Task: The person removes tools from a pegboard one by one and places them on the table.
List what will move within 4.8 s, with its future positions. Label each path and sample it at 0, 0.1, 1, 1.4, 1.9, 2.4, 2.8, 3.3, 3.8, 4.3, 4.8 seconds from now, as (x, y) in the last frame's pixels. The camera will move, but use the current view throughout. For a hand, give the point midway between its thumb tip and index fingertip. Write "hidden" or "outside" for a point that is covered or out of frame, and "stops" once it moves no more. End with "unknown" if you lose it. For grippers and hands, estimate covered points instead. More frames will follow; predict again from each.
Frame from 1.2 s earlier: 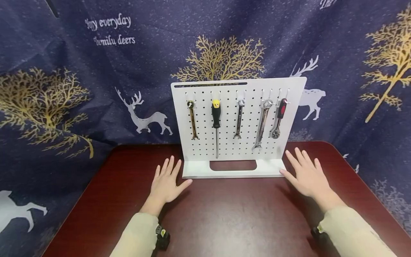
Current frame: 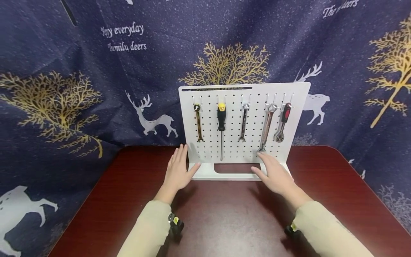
gold combination wrench: (199, 124) (199, 124) (199, 124) (199, 124) (199, 126) (199, 130) (201, 133) (201, 135) (200, 136) (197, 143) (198, 159)
left hand: (191, 154) (191, 150) (191, 105) (195, 105) (196, 106) (196, 108) (195, 110) (195, 109) (195, 109) (192, 117) (195, 138)
right hand: (254, 160) (250, 159) (216, 150) (207, 143) (198, 140) (198, 151) (202, 155) (202, 157) (201, 157) (199, 166) (198, 180)

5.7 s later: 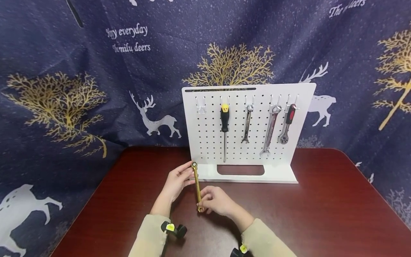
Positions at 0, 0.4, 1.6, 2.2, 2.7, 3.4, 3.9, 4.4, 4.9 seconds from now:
gold combination wrench: (197, 187) (196, 190) (196, 202) (194, 203) stops
left hand: (191, 167) (191, 170) (193, 180) (192, 181) (192, 181) (191, 181) (190, 171) (196, 151) (204, 133)
right hand: (198, 203) (196, 202) (197, 196) (196, 196) (196, 196) (196, 195) (212, 178) (228, 167) (232, 159)

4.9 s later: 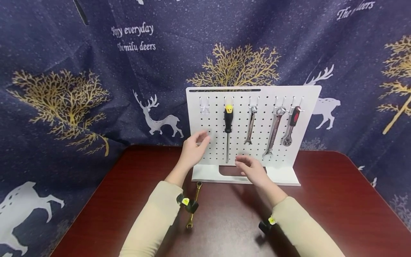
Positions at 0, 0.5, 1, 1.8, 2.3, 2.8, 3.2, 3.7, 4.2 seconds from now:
black and yellow screwdriver: (228, 133) (228, 133) (228, 134) (228, 139) (229, 140) (228, 140) (228, 141) (227, 143) (223, 150)
left hand: (208, 133) (222, 112) (229, 105) (231, 108) (232, 108) (232, 108) (231, 108) (227, 109) (220, 117)
right hand: (235, 160) (234, 158) (229, 157) (224, 170) (226, 172) (226, 173) (225, 173) (225, 172) (222, 174)

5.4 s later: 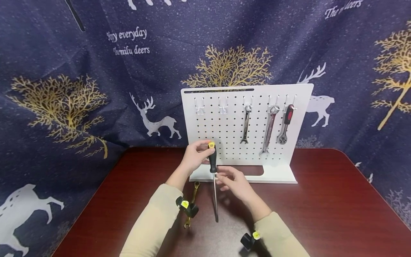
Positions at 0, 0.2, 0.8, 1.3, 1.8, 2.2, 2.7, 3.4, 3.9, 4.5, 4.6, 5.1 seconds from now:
black and yellow screwdriver: (214, 176) (213, 182) (210, 197) (207, 204) (205, 208) (203, 210) (202, 210) stops
left hand: (212, 146) (214, 151) (209, 165) (204, 174) (202, 178) (201, 180) stops
right hand: (216, 173) (218, 170) (215, 174) (212, 180) (210, 184) (209, 186) (209, 187) stops

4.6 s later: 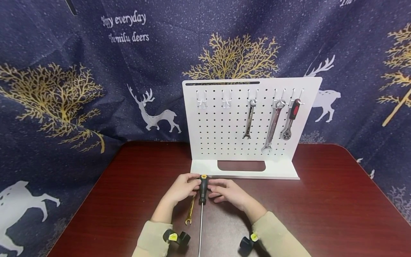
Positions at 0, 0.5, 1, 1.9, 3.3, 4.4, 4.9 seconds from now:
left hand: (199, 179) (199, 179) (198, 178) (213, 153) (253, 99) (256, 99) (260, 101)
right hand: (210, 186) (209, 187) (210, 185) (241, 168) (249, 137) (244, 142) (248, 146)

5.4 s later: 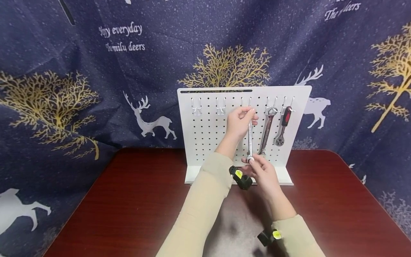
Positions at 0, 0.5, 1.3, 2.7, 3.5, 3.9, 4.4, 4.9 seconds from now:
small silver combination wrench: (250, 137) (252, 137) (250, 142) (230, 165) (218, 182) (214, 190) (211, 198) (211, 207)
left hand: (254, 109) (254, 107) (247, 113) (228, 141) (216, 159) (212, 166) (211, 173) (210, 179)
right hand: (247, 158) (252, 156) (247, 164) (228, 185) (219, 198) (214, 203) (212, 200) (213, 191)

